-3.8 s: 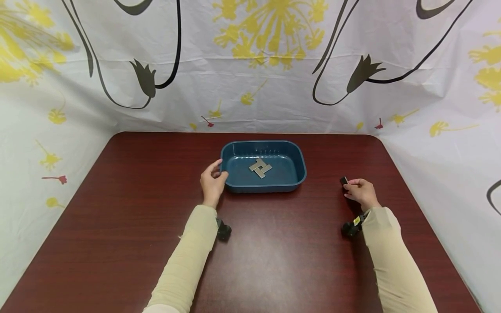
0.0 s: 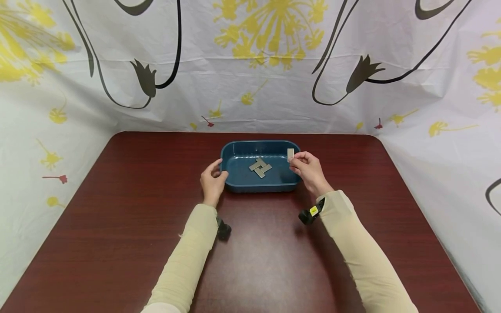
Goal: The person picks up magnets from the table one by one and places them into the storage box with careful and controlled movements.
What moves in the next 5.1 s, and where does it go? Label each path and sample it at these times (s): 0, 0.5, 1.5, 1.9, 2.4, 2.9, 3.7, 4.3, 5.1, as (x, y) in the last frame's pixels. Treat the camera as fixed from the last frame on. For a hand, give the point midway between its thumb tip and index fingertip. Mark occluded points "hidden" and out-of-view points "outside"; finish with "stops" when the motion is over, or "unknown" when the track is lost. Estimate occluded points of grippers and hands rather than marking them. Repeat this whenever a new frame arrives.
small rectangular silver magnet: (290, 155) (286, 153) (281, 153) (279, 156) (279, 161) (275, 168) (270, 169) stops
right hand: (296, 159) (291, 157) (286, 156) (285, 159) (285, 161) (284, 164) (284, 161) (282, 157) (281, 156)

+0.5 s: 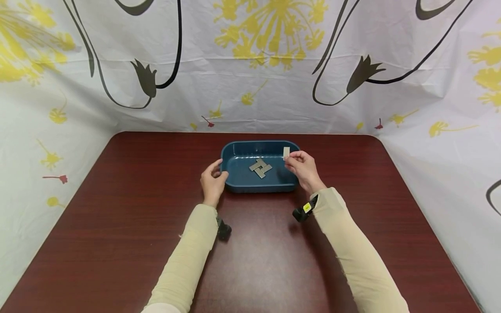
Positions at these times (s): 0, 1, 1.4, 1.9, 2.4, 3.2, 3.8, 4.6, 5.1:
small rectangular silver magnet: (287, 153) (281, 153) (279, 156) (279, 161) (275, 168) (270, 169) stops
right hand: (291, 157) (287, 156) (285, 160) (285, 161) (284, 164) (284, 161) (283, 157) stops

